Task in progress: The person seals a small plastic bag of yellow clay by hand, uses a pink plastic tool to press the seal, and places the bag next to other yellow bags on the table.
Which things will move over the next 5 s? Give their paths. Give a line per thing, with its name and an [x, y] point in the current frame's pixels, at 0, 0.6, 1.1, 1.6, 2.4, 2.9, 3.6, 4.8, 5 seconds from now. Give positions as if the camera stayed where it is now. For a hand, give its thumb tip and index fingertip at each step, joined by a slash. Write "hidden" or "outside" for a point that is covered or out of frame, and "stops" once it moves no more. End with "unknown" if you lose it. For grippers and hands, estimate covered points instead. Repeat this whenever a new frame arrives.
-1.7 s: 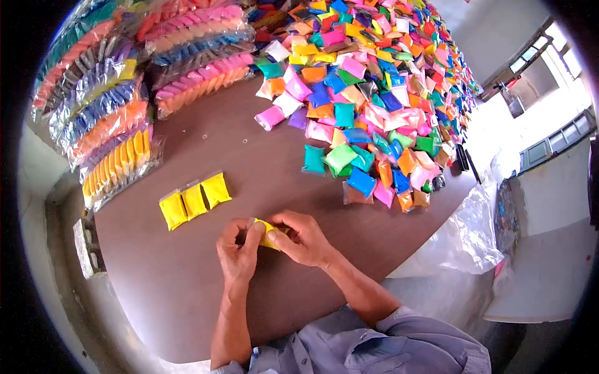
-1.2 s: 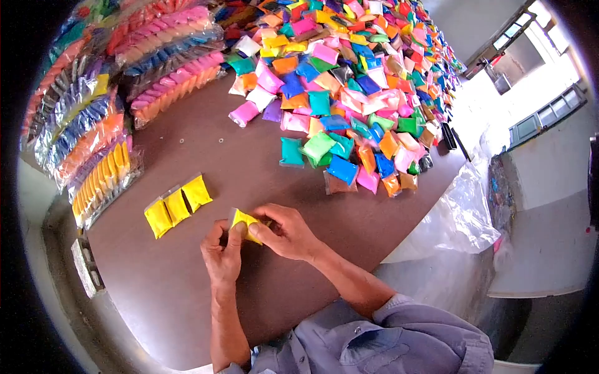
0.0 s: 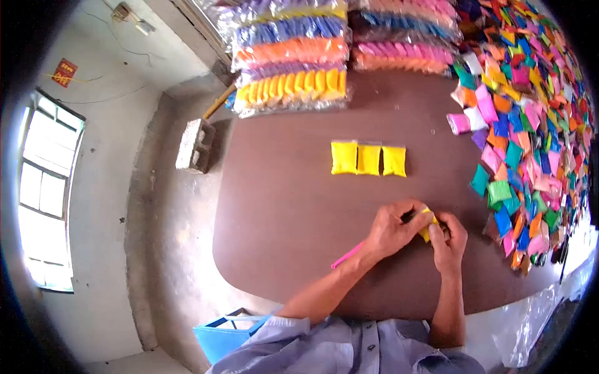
small bag of yellow clay: [428, 224] [430, 217] [431, 215] [425, 222] [436, 217] [436, 218] [438, 218] [430, 210] [435, 216]
left hand: [426, 217]/[423, 212] [430, 217]/[426, 213] [425, 215]/[421, 212] [425, 218]/[421, 214] [431, 219]/[429, 211] [431, 221]/[425, 218] [434, 229]/[427, 219] [425, 217]/[422, 211] [429, 220]/[427, 213]
right hand: [433, 226]/[435, 221] [437, 221]/[436, 217] [439, 221]/[436, 218] [433, 224]/[433, 218] [442, 220]/[441, 212] [444, 220]/[442, 211] [446, 219]/[444, 210] [434, 221]/[436, 208] [436, 221]/[436, 211]

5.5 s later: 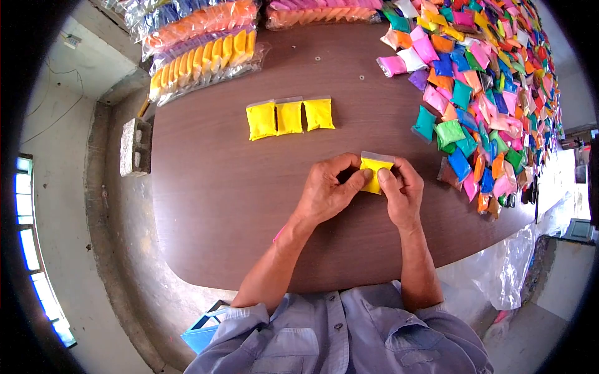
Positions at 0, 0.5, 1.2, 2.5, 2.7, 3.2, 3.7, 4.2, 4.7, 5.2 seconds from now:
small bag of yellow clay: [375, 173] [373, 177] [373, 180] [373, 161] [380, 160] [378, 160] [378, 169] [376, 173] stops

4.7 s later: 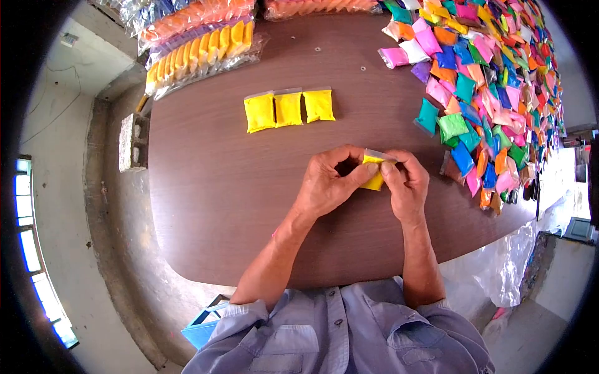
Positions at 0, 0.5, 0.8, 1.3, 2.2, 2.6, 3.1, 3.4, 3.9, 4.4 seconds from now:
small bag of yellow clay: [375, 169] [374, 170] [376, 167] [378, 158] [378, 161] [370, 155] [374, 160] [381, 165] [378, 167] [375, 171]

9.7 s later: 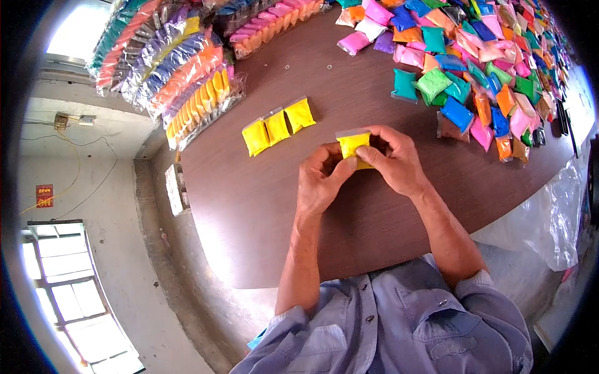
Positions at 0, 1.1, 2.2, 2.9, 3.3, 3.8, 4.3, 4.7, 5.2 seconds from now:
small bag of yellow clay: [355, 149] [358, 146] [356, 149] [351, 160] [354, 150] [365, 140] [360, 142] [354, 144] [351, 145]
left hand: [351, 158]/[347, 152] [354, 161]/[350, 152] [349, 154]/[351, 150] [345, 155]/[345, 156] [351, 160]/[347, 145] [350, 162]/[344, 152] [350, 166]/[341, 164] [352, 166]/[341, 164] [356, 158]/[346, 156]
right hand: [360, 150]/[357, 135] [359, 150]/[358, 135] [362, 148]/[361, 137] [359, 155]/[357, 147] [372, 151]/[370, 143] [391, 131]/[386, 126] [380, 137]/[373, 129] [365, 144]/[359, 141] [352, 152]/[347, 149]

